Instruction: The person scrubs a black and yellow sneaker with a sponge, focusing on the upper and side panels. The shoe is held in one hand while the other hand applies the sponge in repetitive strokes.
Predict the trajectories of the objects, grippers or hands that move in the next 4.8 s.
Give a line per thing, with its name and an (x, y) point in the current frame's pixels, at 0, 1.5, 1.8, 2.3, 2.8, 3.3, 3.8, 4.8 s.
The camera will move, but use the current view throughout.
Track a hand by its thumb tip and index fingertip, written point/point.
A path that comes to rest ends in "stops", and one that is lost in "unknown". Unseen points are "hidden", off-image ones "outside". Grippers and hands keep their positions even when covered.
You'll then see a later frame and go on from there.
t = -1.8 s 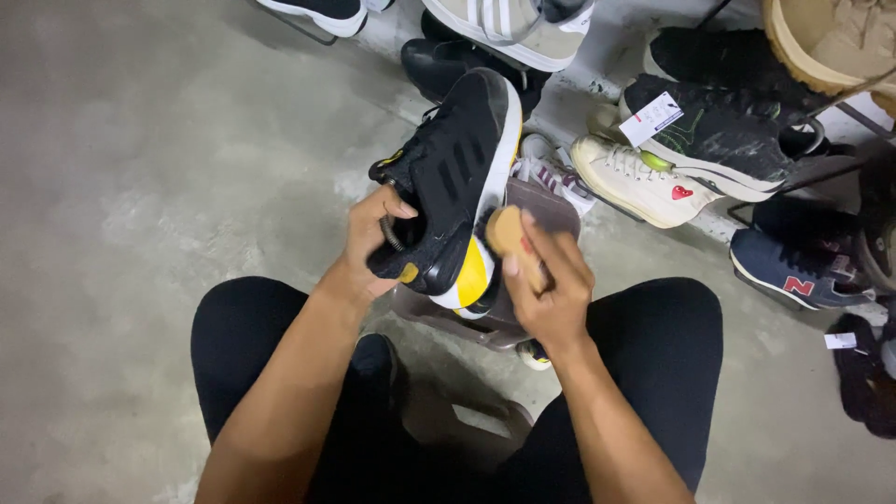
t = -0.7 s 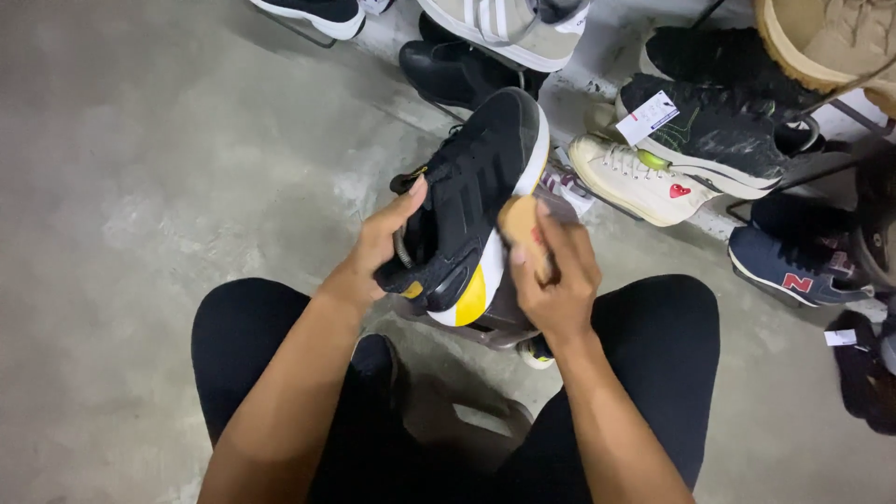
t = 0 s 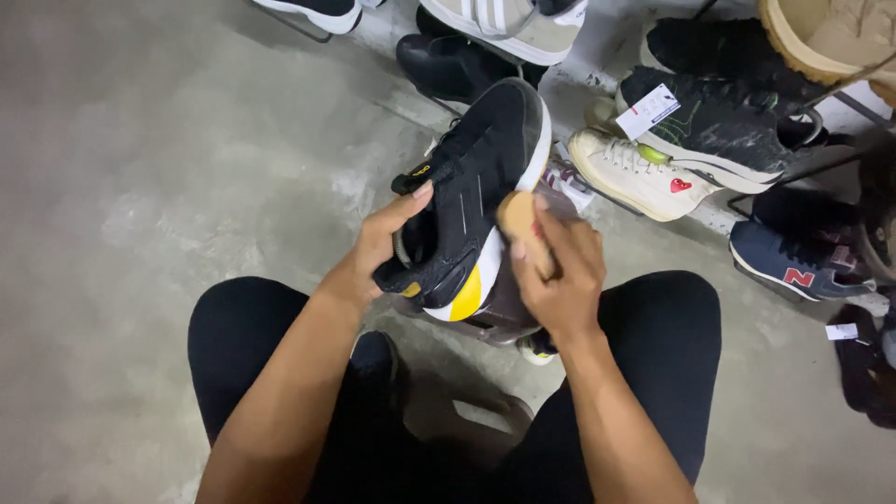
black and yellow sneaker: (468, 196) (449, 171) (450, 170) (437, 167) (438, 163) (445, 164) (465, 176) (415, 174)
wooden shoe brush: (526, 231) (470, 282) (480, 265) (458, 291) (469, 261) (473, 264) (479, 269) (455, 223)
left hand: (428, 215)/(451, 186) (408, 169)/(441, 161) (413, 170)/(442, 160) (394, 163)/(428, 150) (402, 161)/(430, 147) (409, 174)/(428, 152) (433, 185)/(448, 155) (388, 190)/(411, 155)
right hand: (521, 238)/(537, 203) (464, 290)/(472, 255) (477, 274)/(489, 250) (450, 304)/(457, 264) (468, 275)/(479, 239) (470, 280)/(479, 248) (471, 284)/(484, 247) (439, 241)/(444, 189)

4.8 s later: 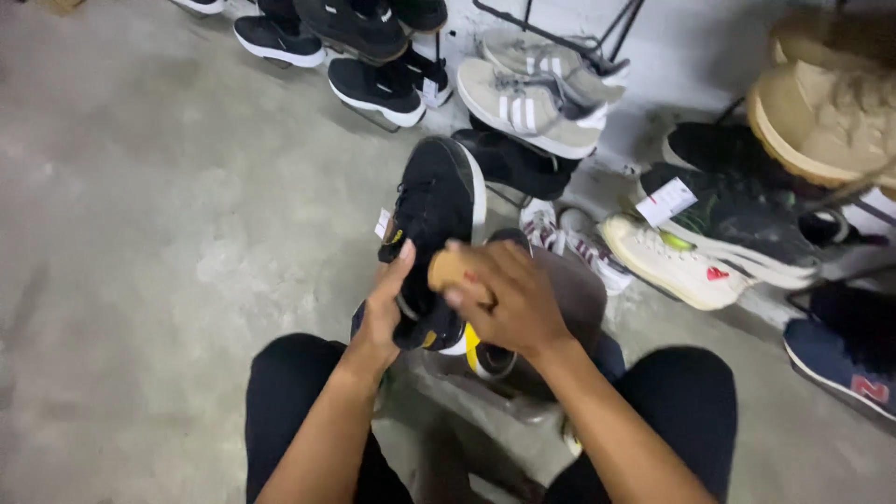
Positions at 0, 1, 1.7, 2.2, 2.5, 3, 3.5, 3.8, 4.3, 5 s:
black and yellow sneaker: (431, 235) (490, 191) (478, 189) (479, 193) (470, 192) (482, 206) (504, 207) (508, 208) (516, 216) (506, 215)
wooden shoe brush: (459, 277) (511, 227) (504, 245) (519, 237) (516, 233) (507, 240) (547, 209) (547, 213) (558, 212) (530, 242)
left hand: (407, 246)/(432, 221) (478, 199)/(449, 171) (464, 195)/(435, 173) (471, 191)/(439, 173) (458, 184)/(436, 164) (467, 221)/(437, 184) (491, 251)/(460, 184) (498, 253)/(470, 183) (505, 261)/(481, 192) (495, 252)/(469, 199)
right hand: (444, 291)/(452, 249) (504, 236)/(520, 197) (497, 257)/(512, 216) (520, 244)/(526, 209) (513, 244)/(522, 209) (500, 251)/(512, 210) (544, 217)/(562, 185) (542, 222)/(560, 189) (555, 218)/(568, 186) (522, 253)/(536, 213)

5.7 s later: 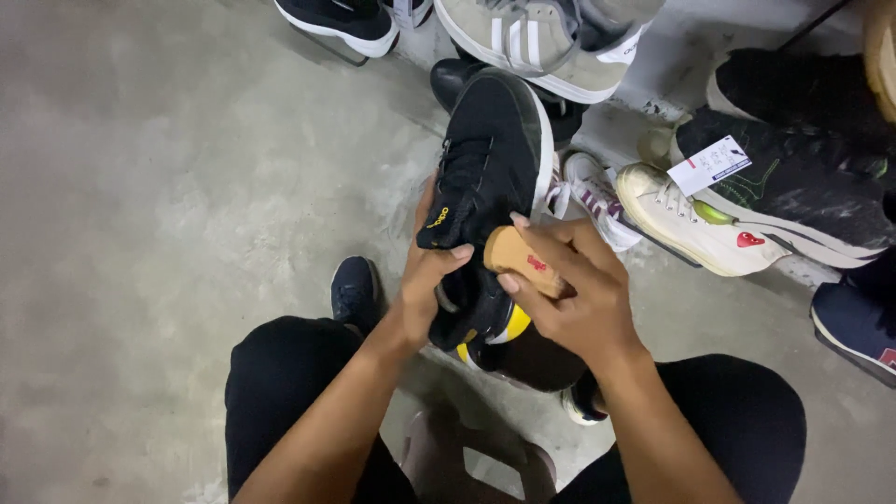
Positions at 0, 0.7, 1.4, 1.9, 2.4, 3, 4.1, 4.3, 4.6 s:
black and yellow sneaker: (484, 199) (475, 200) (461, 201) (459, 206) (441, 213) (449, 213) (465, 213) stops
wooden shoe brush: (524, 259) (530, 254) (531, 250) (547, 241) (541, 280) (554, 263) (558, 251) (543, 285) (534, 286)
left hand: (478, 245)/(434, 177) (471, 227)/(469, 185) (425, 236)/(438, 217) (393, 285)/(413, 226) (388, 313)/(383, 210) (363, 298)/(373, 207) (388, 299)/(405, 218) (375, 311)/(404, 218) (381, 289)/(408, 215)
right hand: (504, 270)/(521, 220) (518, 264)/(534, 222) (521, 262)/(532, 222) (542, 247)/(556, 209) (531, 292)/(535, 241) (551, 265)/(552, 227) (547, 255)/(555, 217) (530, 293)/(535, 249) (523, 295)/(530, 251)

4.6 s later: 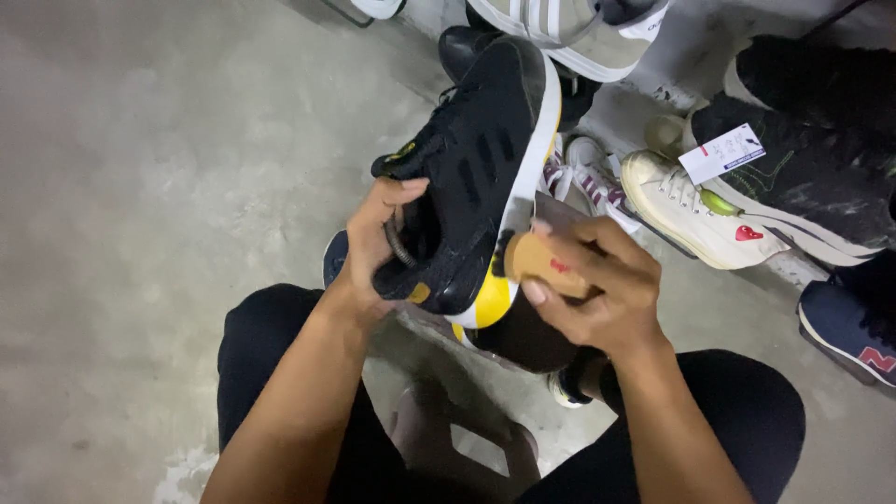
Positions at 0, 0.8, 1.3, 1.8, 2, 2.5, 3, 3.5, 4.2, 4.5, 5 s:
black and yellow sneaker: (472, 182) (495, 186) (507, 188) (508, 191) (511, 194) (517, 196) (524, 202) (507, 189) (498, 183) (497, 190) (478, 192)
wooden shoe brush: (545, 263) (550, 239) (565, 212) (554, 223) (566, 212) (570, 210) (569, 205) (577, 201) (584, 200) (588, 199) (571, 238)
left hand: (386, 259)/(416, 183) (419, 233)/(443, 213) (476, 215)/(484, 168) (493, 249)/(457, 158) (492, 242)/(457, 153) (497, 260)/(460, 154) (505, 252)/(475, 156) (487, 235)/(455, 149) (469, 248)/(450, 172) (453, 241)/(476, 208) (402, 275)/(419, 204)
right hand: (532, 272)/(543, 226) (540, 245)/(561, 209) (555, 217)/(583, 179) (543, 233)/(575, 192) (556, 215)/(583, 175) (566, 217)/(595, 173) (559, 213)/(589, 169) (570, 204)/(591, 165) (572, 199)/(595, 165) (579, 196)/(600, 163) (556, 242)/(580, 199)

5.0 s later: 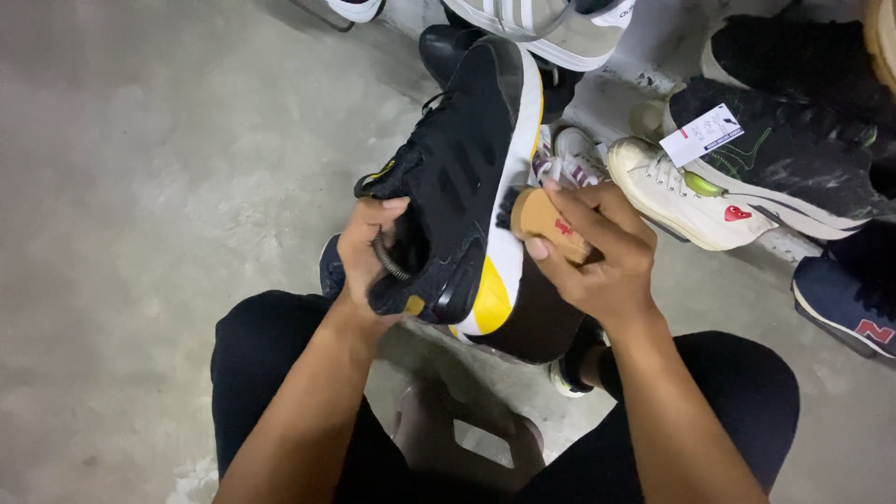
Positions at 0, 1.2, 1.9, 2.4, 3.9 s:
black and yellow sneaker: (459, 185) (483, 195) (485, 200) (483, 210) (487, 215)
wooden shoe brush: (547, 224) (547, 239) (555, 205) (542, 216) (561, 196)
left hand: (388, 272)/(402, 201) (392, 196)/(422, 168) (493, 276)/(442, 159) (499, 281)/(440, 167) (524, 187)/(439, 139)
right hand: (534, 229)/(553, 185) (531, 248)/(553, 197) (540, 214)/(571, 161) (529, 222)/(555, 178) (514, 194)/(554, 170)

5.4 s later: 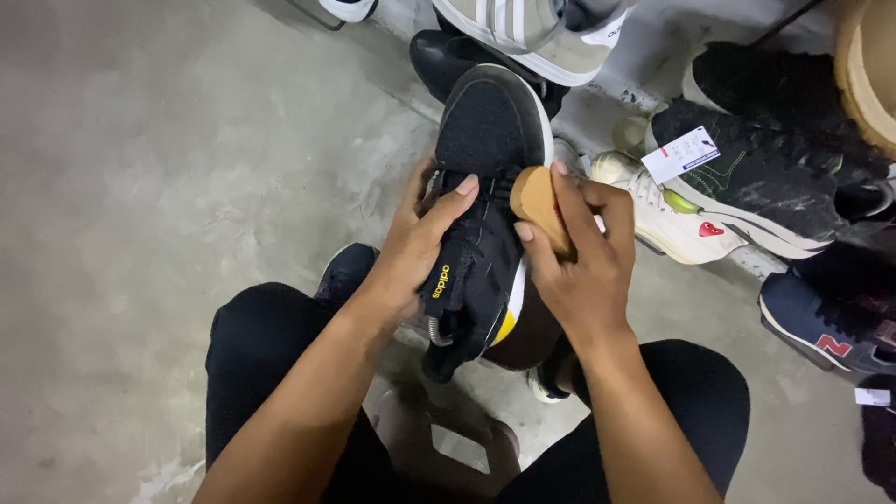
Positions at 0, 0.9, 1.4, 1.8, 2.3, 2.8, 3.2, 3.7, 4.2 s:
black and yellow sneaker: (483, 217) (462, 229) (452, 226) (450, 231) (440, 231) (437, 231) (443, 226) (457, 225) (460, 223)
wooden shoe brush: (540, 207) (528, 206) (499, 243) (509, 233) (511, 232) (522, 226) (545, 206) (523, 235) (555, 201)
left hand: (483, 183)/(451, 149) (467, 176)/(427, 152) (442, 160)/(432, 160) (441, 167)/(447, 160) (405, 180)/(430, 178) (406, 183)/(422, 171) (410, 182)/(404, 165) (427, 207)/(422, 162) (436, 212)/(427, 163)
right hand: (528, 217)/(566, 164) (515, 214)/(541, 171) (480, 255)/(504, 203) (489, 245)/(517, 199) (502, 243)/(522, 204) (512, 239)/(537, 196) (533, 214)/(563, 173) (495, 247)/(535, 195) (544, 205)/(584, 161)

